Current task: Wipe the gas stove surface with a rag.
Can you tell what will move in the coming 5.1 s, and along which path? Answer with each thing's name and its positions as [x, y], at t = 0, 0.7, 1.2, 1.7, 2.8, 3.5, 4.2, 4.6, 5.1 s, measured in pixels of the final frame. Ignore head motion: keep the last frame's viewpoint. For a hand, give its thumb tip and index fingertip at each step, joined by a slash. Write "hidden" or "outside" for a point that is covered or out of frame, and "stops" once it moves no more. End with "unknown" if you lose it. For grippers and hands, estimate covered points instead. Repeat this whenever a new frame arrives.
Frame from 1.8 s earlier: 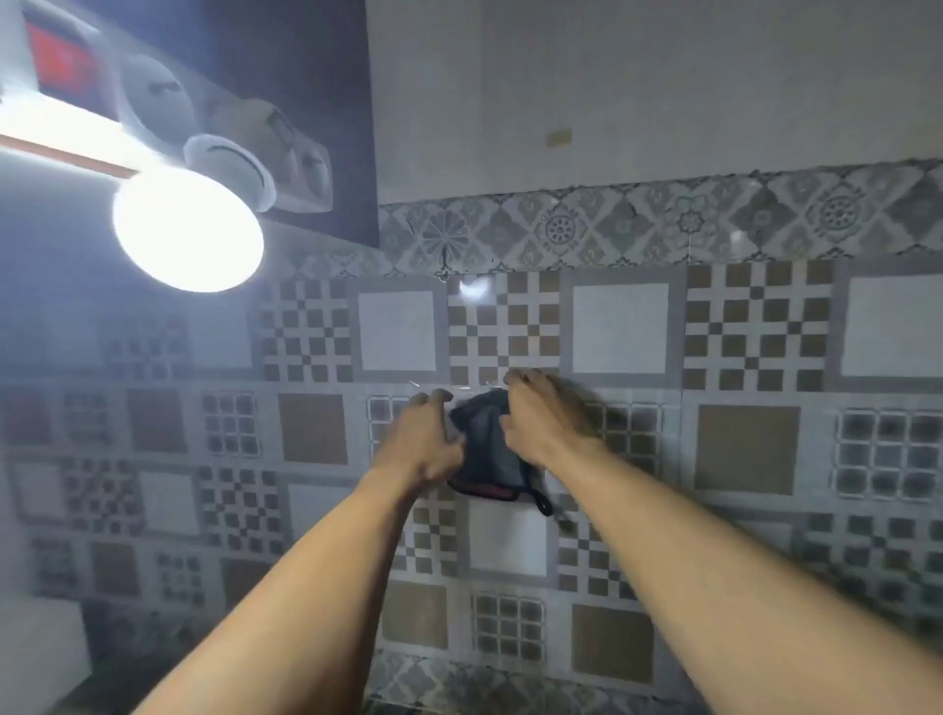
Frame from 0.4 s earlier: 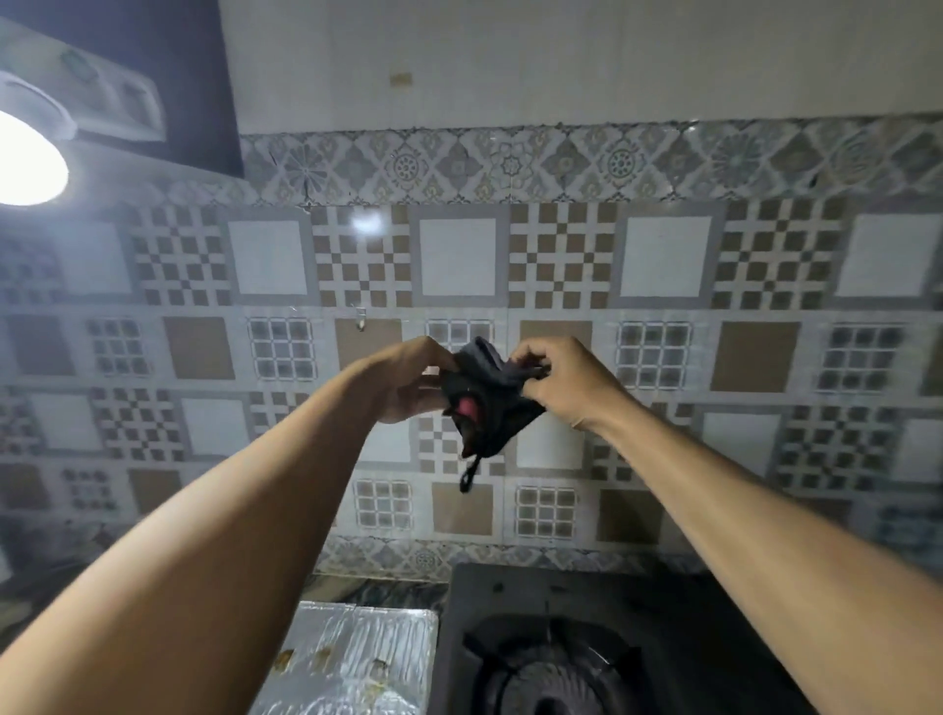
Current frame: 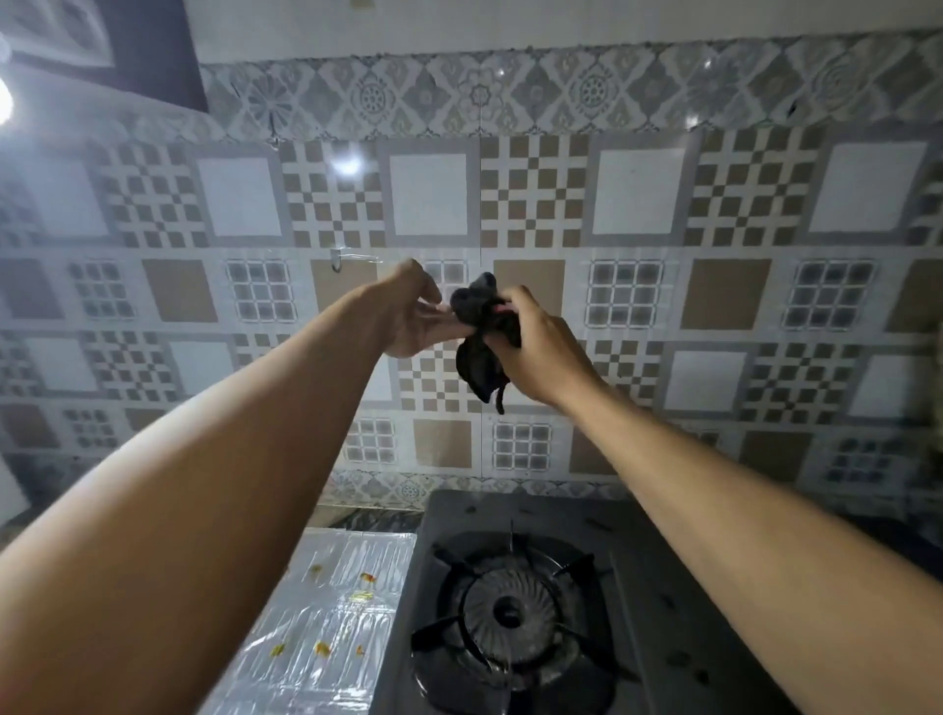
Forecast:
dark gray and pink rag: [483, 336] [465, 490] [468, 523] [514, 511] [620, 541] [688, 545] [743, 534] [787, 535] [870, 546]
left hand: [438, 310]/[457, 316] [438, 512]/[432, 489] [435, 519]/[432, 491] [441, 519]/[433, 498] [551, 517]/[539, 509] [604, 525]/[588, 515] [708, 531]/[689, 516] [739, 537]/[713, 523] [786, 539]/[758, 527]
right hand: [484, 330]/[488, 304] [480, 492]/[471, 483] [467, 517]/[448, 494] [542, 499]/[498, 508] [628, 528]/[595, 499] [716, 547]/[665, 501] [770, 530]/[719, 524] [824, 531]/[763, 523] [909, 544]/[843, 534]

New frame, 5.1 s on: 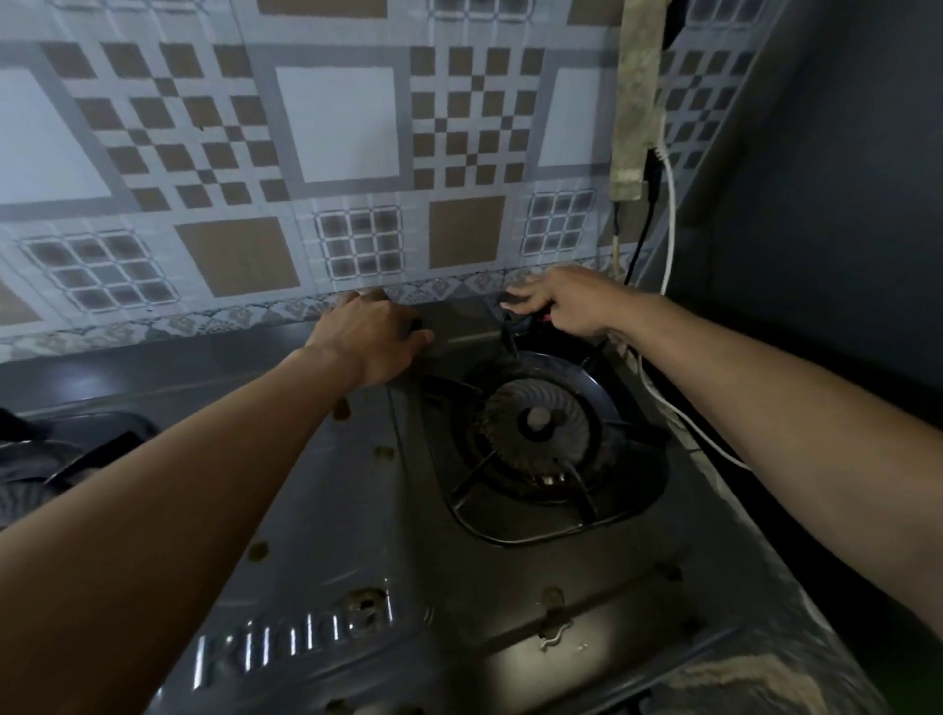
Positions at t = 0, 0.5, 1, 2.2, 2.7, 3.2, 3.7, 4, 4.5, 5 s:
dark gray and pink rag: [528, 317] [556, 310] [432, 324] [247, 402] [335, 389] [228, 421] [285, 436] [322, 422] [335, 480] [244, 473]
left hand: [431, 333]/[418, 321] [412, 317]/[412, 319] [245, 342]/[270, 327] [141, 384]/[151, 388] [171, 414]/[176, 402] [128, 389]/[150, 400] [190, 472]/[197, 410] [191, 530]/[194, 421] [167, 568]/[166, 453] [132, 642]/[139, 481]
right hand: [560, 308]/[507, 309] [568, 310]/[531, 298] [454, 319]/[410, 305] [274, 387]/[211, 368] [349, 394]/[327, 339] [229, 445]/[179, 397] [277, 443]/[278, 396] [322, 427]/[322, 378] [319, 495]/[328, 435] [201, 494]/[203, 436]

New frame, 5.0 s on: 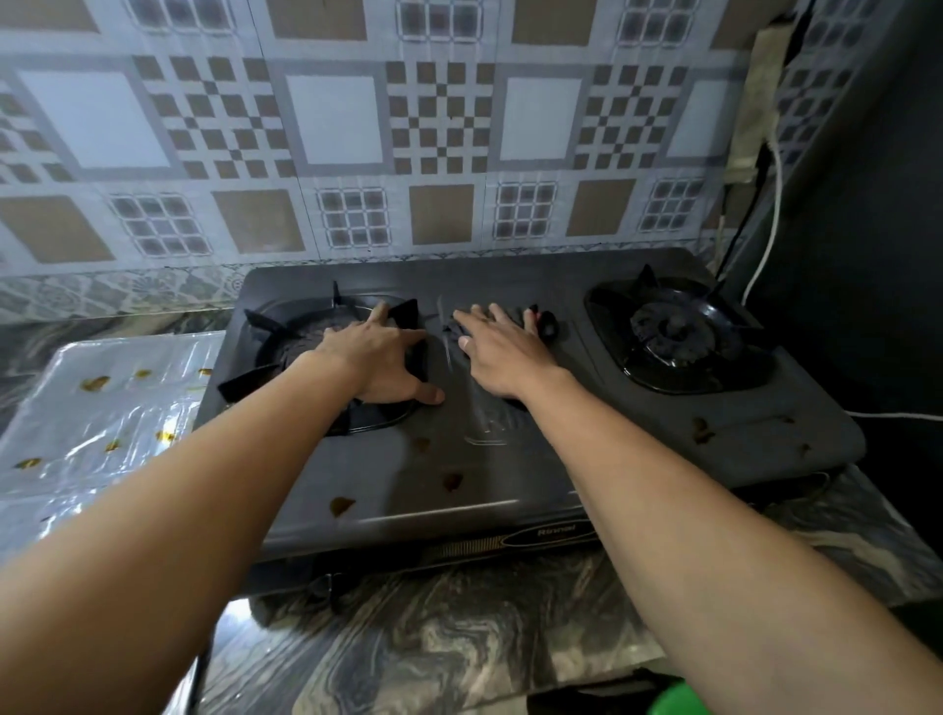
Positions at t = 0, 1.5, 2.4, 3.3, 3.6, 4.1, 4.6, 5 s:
dark gray and pink rag: [486, 330] [547, 387] [586, 452] [745, 411] [777, 401] [804, 400] [752, 445] [673, 417]
left hand: [448, 399]/[427, 326] [444, 376]/[451, 359] [512, 405]/[513, 387] [618, 435]/[579, 397] [625, 433]/[577, 403] [621, 427]/[577, 402] [594, 426]/[566, 397] [545, 433]/[523, 401]
right hand: [465, 336]/[458, 307] [551, 398]/[537, 362] [592, 463]/[563, 423] [753, 423]/[729, 388] [789, 411]/[767, 386] [812, 412]/[791, 389] [732, 464]/[726, 418] [659, 427]/[640, 393]

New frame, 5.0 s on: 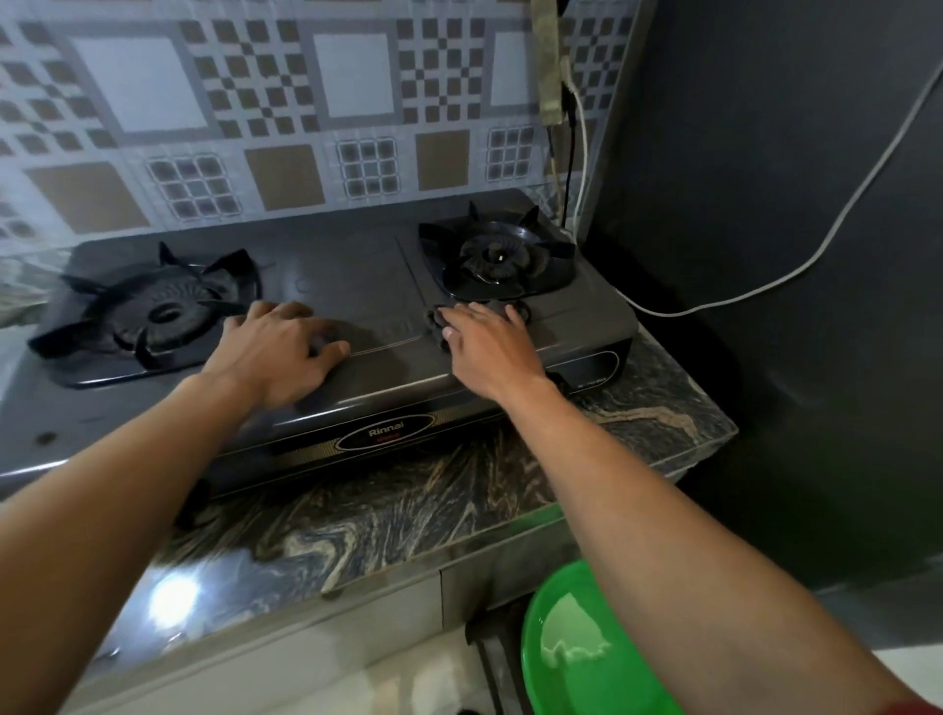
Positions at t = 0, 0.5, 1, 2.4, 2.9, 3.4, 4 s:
dark gray and pink rag: [469, 317] [372, 343] [236, 373] [18, 430] [180, 409] [126, 408] [79, 421]
left hand: [348, 340]/[339, 322] [248, 407]/[233, 364] [86, 443]/[81, 394] outside outside outside outside
right hand: [454, 325]/[443, 302] [353, 351]/[346, 320] [213, 386]/[210, 352] [25, 451]/outside [178, 421]/[156, 395] [109, 426]/[108, 390] [28, 446]/[71, 401]

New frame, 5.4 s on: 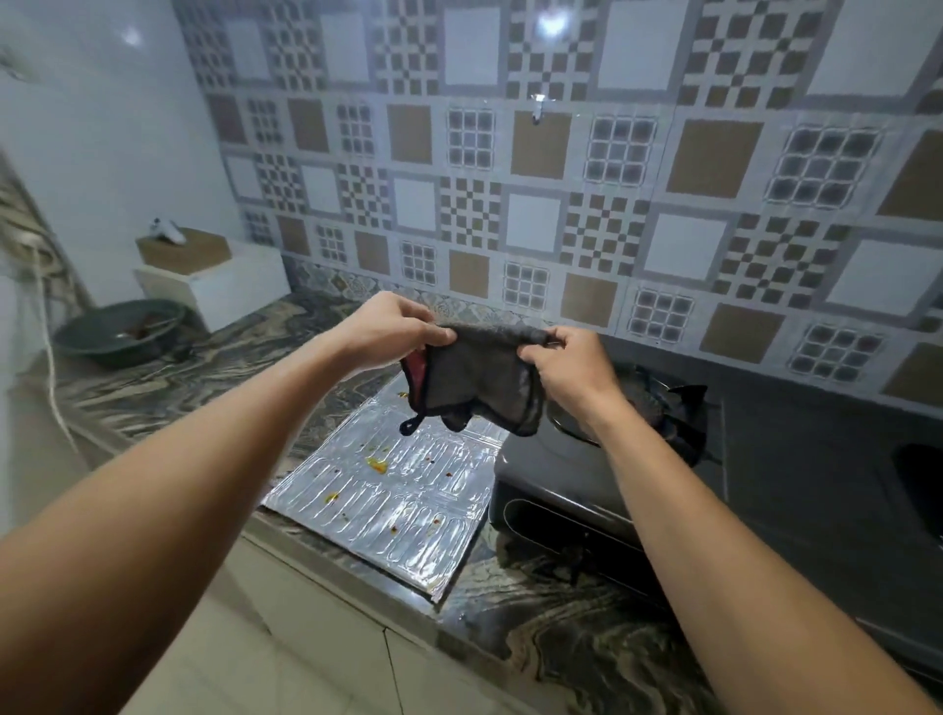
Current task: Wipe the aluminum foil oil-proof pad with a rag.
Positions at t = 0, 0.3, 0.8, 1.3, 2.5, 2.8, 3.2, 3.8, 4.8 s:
dark gray and pink rag: [476, 376] [438, 358] [415, 336] [443, 346] [448, 355] [449, 357] [470, 363] [511, 369] [499, 387]
left hand: [453, 335]/[441, 351] [414, 322]/[410, 335] [409, 292]/[409, 306] [411, 355]/[421, 338] [409, 370]/[428, 345] [422, 372]/[432, 344] [421, 374]/[433, 345] [421, 375]/[433, 346] [414, 370]/[431, 347]
right hand: [513, 350]/[519, 358] [457, 332]/[467, 340] [411, 317]/[429, 313] [443, 342]/[452, 341] [442, 357]/[459, 344] [445, 364]/[458, 341] [469, 368]/[482, 347] [510, 373]/[527, 359] [492, 395]/[509, 378]

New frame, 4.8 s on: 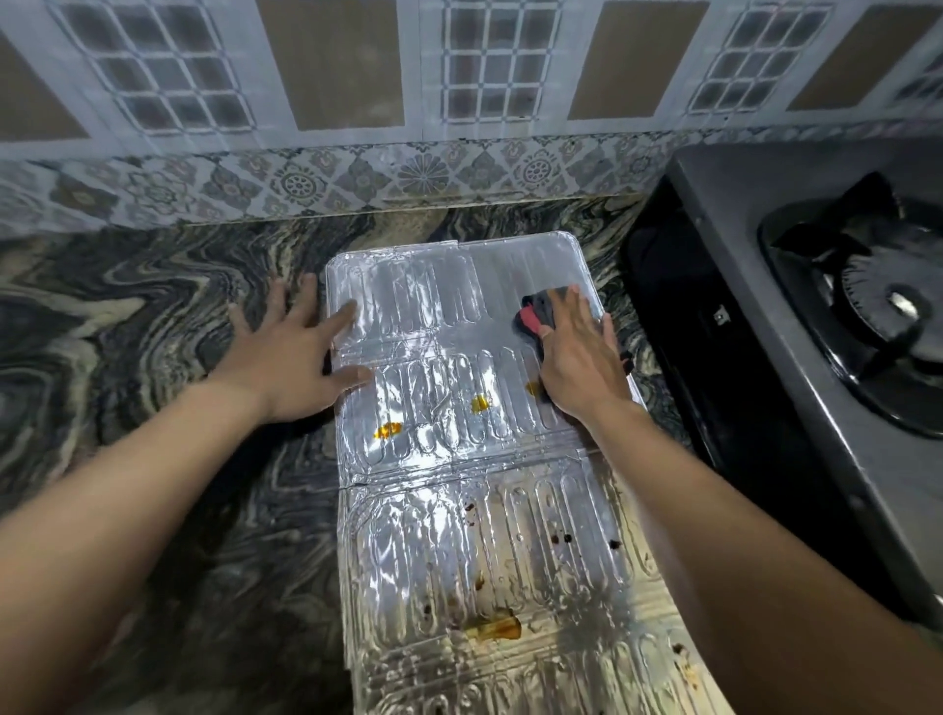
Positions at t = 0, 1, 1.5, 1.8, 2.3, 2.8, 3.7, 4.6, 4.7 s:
dark gray and pink rag: [545, 315] [386, 383] [417, 437] [413, 436] [489, 388] [564, 364] [566, 417] [511, 460] [485, 473]
left hand: [378, 370]/[356, 292] [357, 447]/[341, 338] [356, 448]/[340, 337] [383, 516]/[349, 382] stops
right hand: [546, 340]/[553, 290] [394, 393]/[367, 348] [449, 455]/[381, 424] [444, 452]/[378, 419] [511, 404]/[466, 354] [582, 375]/[565, 334] [567, 447]/[566, 393] [492, 474]/[461, 452] [452, 506]/[430, 483]

